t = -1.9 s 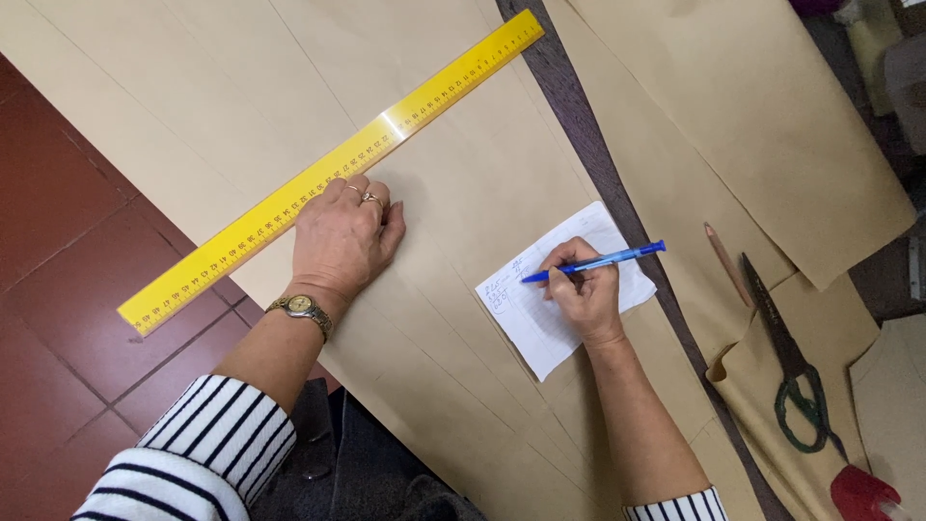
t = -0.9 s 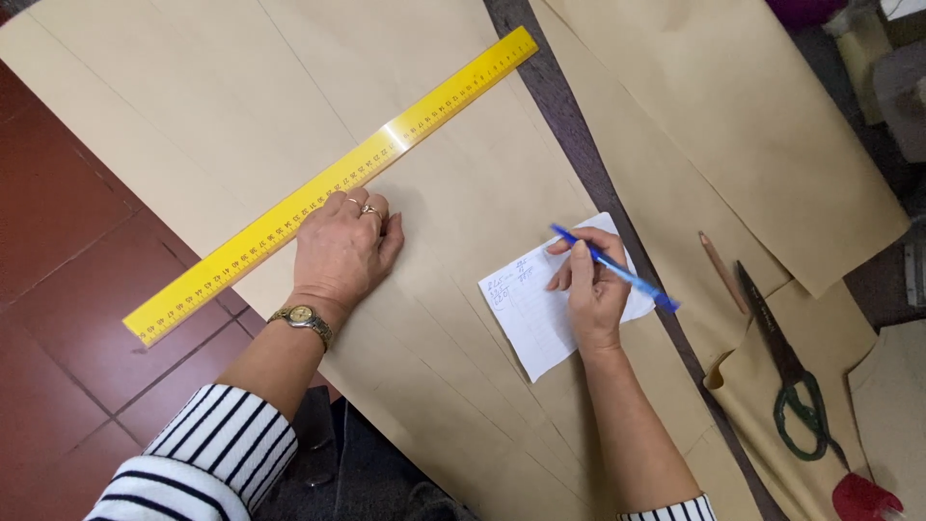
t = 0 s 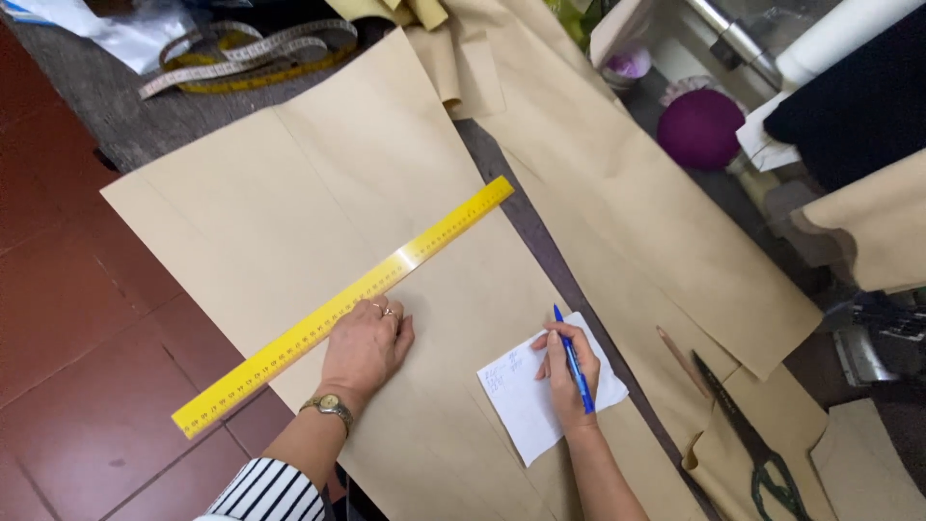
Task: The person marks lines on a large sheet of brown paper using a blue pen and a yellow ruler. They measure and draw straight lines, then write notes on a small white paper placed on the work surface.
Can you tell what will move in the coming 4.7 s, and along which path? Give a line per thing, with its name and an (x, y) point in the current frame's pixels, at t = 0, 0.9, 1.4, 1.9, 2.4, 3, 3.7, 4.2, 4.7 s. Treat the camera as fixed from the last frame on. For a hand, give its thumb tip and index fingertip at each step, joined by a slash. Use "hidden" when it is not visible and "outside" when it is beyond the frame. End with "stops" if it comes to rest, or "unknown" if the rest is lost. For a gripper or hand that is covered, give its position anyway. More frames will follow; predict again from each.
yellow ruler: (344, 307) (365, 290) (371, 294) (373, 326) (383, 322) (382, 319) (356, 348) stops
blue pen: (573, 359) (573, 356) (570, 355) (571, 354) (572, 356) (573, 354) (584, 348) (592, 362) (587, 369)
left hand: (411, 323)/(393, 328) (255, 376)/(238, 374) (275, 383)/(264, 384) (270, 417)/(261, 427) (281, 413)/(282, 405) (281, 423)/(277, 409) (503, 461)/(517, 415) stops
right hand: (555, 333)/(545, 330) (551, 335)/(544, 331) (549, 332)/(543, 330) (552, 330)/(542, 329) (550, 333)/(542, 331) (552, 332)/(546, 327) (568, 327)/(549, 319) (561, 347)/(560, 340) (557, 359)/(552, 357)

